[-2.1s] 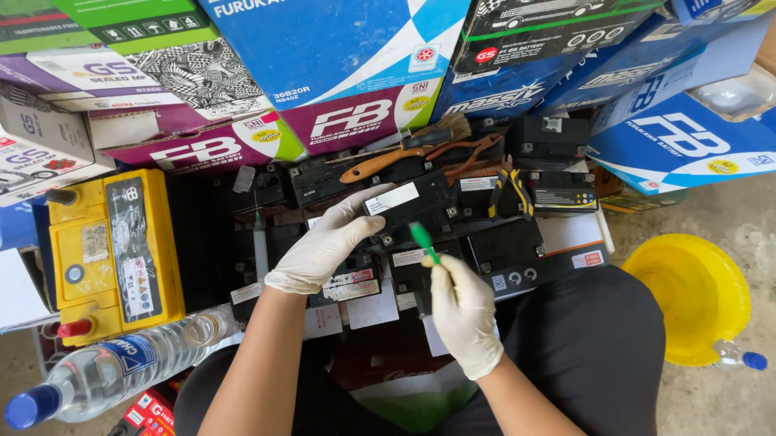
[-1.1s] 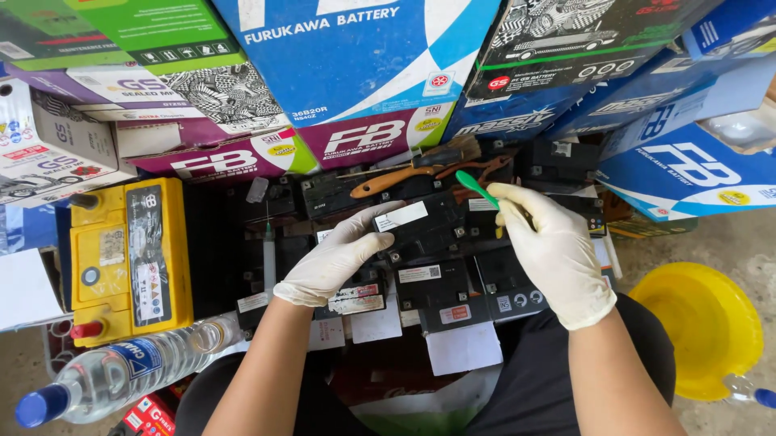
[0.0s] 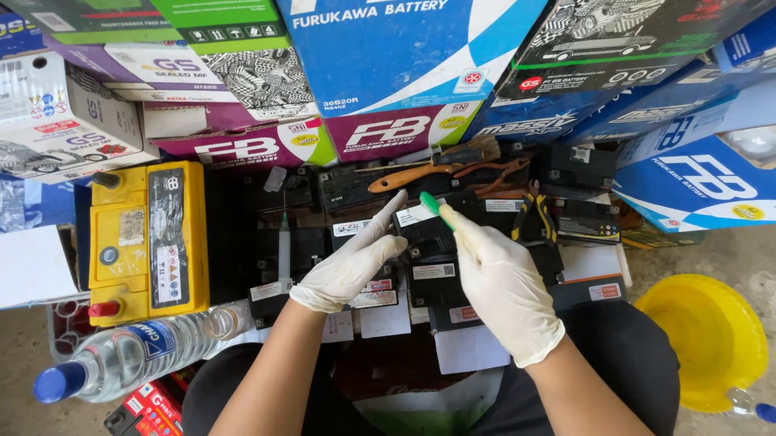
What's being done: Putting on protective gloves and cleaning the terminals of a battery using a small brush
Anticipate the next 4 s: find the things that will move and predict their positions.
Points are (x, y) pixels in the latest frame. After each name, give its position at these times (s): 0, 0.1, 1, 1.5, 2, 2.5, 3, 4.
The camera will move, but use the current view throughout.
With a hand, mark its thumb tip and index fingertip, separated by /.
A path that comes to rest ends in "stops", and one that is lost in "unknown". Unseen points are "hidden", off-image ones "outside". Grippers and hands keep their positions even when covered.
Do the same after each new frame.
green toothbrush: (449, 220) (428, 235) (433, 230) (482, 225) (463, 244) (457, 243) (489, 227) (490, 231)
left hand: (403, 240)/(405, 190) (406, 243)/(405, 189) (405, 244)/(400, 187) (410, 235)/(402, 189) (411, 226)/(410, 194) (413, 225)/(415, 200) (420, 226)/(415, 201) (419, 226)/(417, 203)
right hand: (456, 236)/(437, 202) (440, 255)/(421, 226) (444, 248)/(427, 222) (496, 248)/(483, 210) (473, 269)/(458, 227) (472, 266)/(453, 226) (500, 251)/(487, 211) (504, 255)/(492, 213)

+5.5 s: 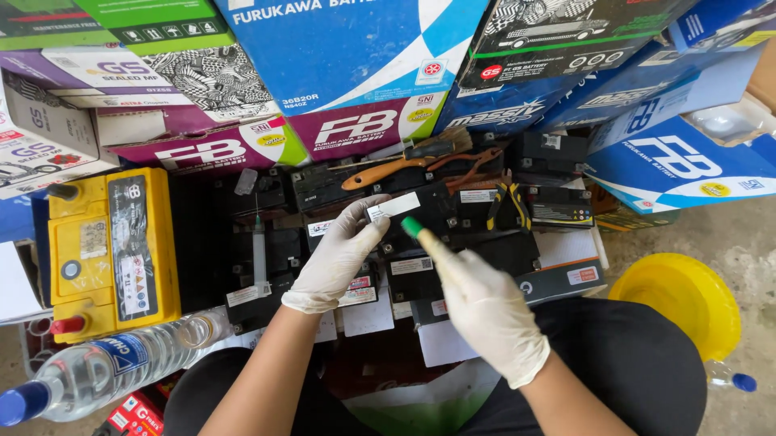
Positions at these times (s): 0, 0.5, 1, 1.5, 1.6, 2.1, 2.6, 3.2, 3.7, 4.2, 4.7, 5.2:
green toothbrush: (432, 247) (461, 232) (432, 253) (457, 238) (434, 254) (423, 269) (425, 280) (417, 277) (416, 283) (417, 281) (417, 279) (418, 271)
right hand: (446, 274)/(423, 233) (474, 252)/(456, 216) (447, 276)/(424, 241) (465, 253)/(452, 223) (447, 272)/(426, 243) (441, 301)/(417, 259) (440, 320)/(418, 270) (416, 300)/(422, 260) (413, 301)/(421, 259) (413, 301)/(423, 260) (414, 302)/(421, 264) (426, 303)/(416, 256)

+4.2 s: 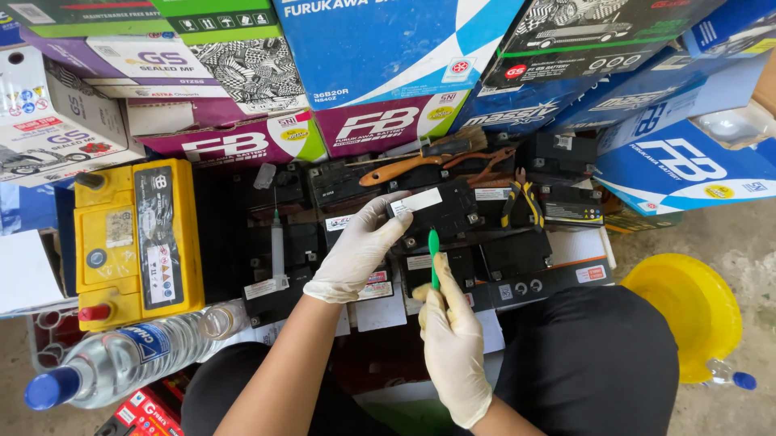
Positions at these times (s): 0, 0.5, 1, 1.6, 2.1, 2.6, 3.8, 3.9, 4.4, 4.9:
green toothbrush: (435, 276) (437, 274) (437, 267) (438, 266) (435, 269) (432, 270) (434, 281) (424, 280) (427, 288) (488, 260)
right hand: (432, 296)/(441, 256) (434, 296)/(441, 259) (444, 298)/(435, 252) (451, 309)/(434, 251) (443, 293)/(432, 254) (433, 292)/(430, 256) (441, 300)/(431, 255) (428, 304)/(425, 263) (437, 321)/(426, 275) (496, 277)/(488, 247)

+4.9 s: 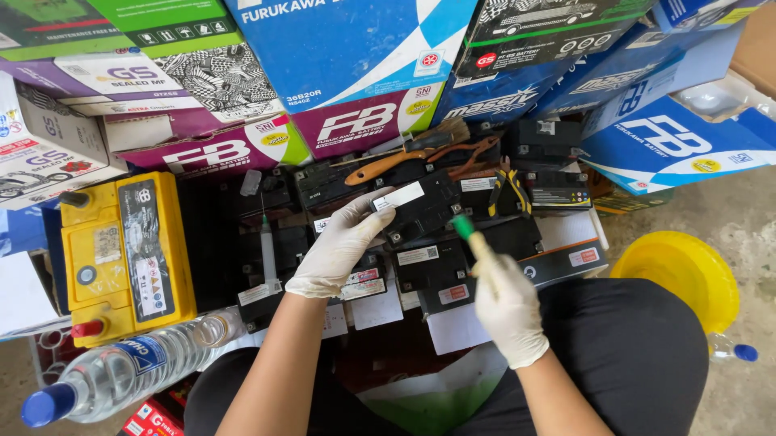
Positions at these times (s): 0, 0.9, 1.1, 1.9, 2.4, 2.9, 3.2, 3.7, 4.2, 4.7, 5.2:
green toothbrush: (478, 252) (486, 161) (456, 171) (472, 197) (466, 215) (459, 238) (454, 235) (457, 235) (472, 240) (472, 232) (459, 232)
left hand: (399, 210)/(395, 189) (418, 256)/(376, 165) (415, 252)/(376, 151) (451, 272)/(360, 197) (434, 261)/(378, 166) (422, 270)/(398, 165) (428, 271)/(389, 161) (436, 262)/(414, 170) (432, 258)/(423, 178) (433, 257)/(422, 176) (433, 257)/(415, 172)
right hand: (487, 268)/(477, 239) (467, 171)/(473, 143) (448, 172)/(440, 167) (455, 207)/(459, 205) (454, 226)/(464, 225) (480, 238)/(462, 239) (473, 234)/(453, 232) (472, 236)/(454, 233) (491, 240)/(475, 239) (487, 231)/(472, 231) (475, 229)/(456, 227)

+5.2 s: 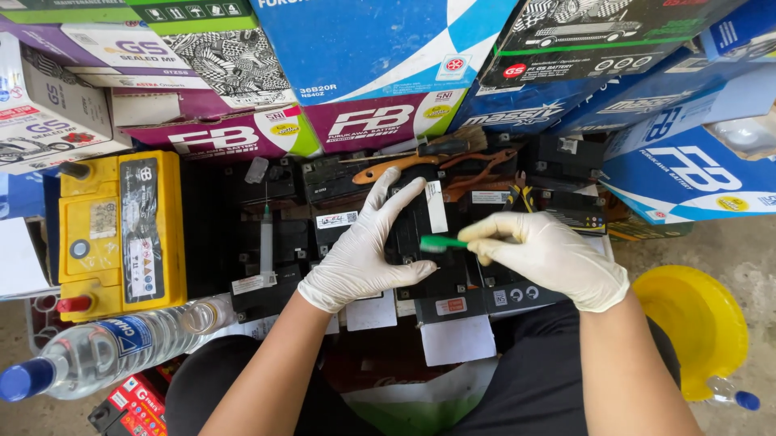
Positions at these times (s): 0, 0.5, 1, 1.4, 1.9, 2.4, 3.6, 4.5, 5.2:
green toothbrush: (461, 245) (451, 212) (451, 211) (458, 241) (461, 227) (463, 219) (463, 189) (464, 209) (473, 186)
right hand: (478, 244)/(458, 240) (466, 216)/(452, 208) (466, 215)/(453, 204) (477, 238)/(457, 234) (481, 226)/(459, 224) (484, 221)/(464, 211) (475, 201)/(463, 183) (478, 216)/(460, 200) (481, 191)/(472, 174)

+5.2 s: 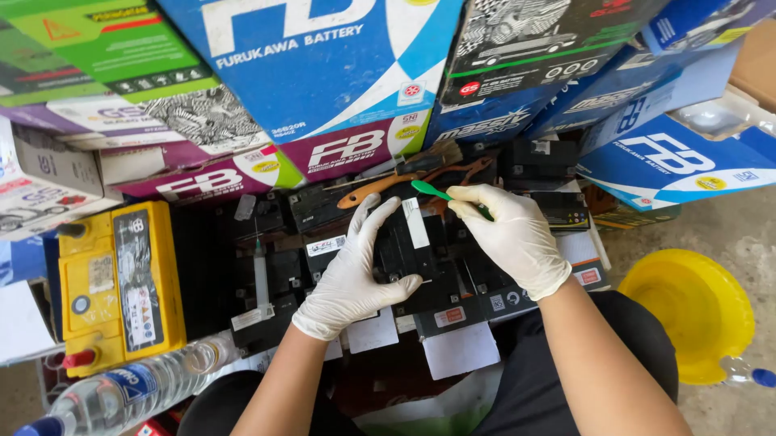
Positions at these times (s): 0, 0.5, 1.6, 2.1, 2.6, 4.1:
green toothbrush: (450, 199) (427, 217) (420, 222) (423, 218) (428, 217) (420, 230)
left hand: (422, 284)/(399, 194) (418, 285)/(377, 186) (419, 280)/(368, 186) (418, 282)/(367, 187) stops
right hand: (458, 202)/(447, 188) (439, 221)/(425, 207) (430, 229)/(416, 219) (431, 221)/(419, 209) (437, 222)/(428, 209) (427, 230)/(412, 222)

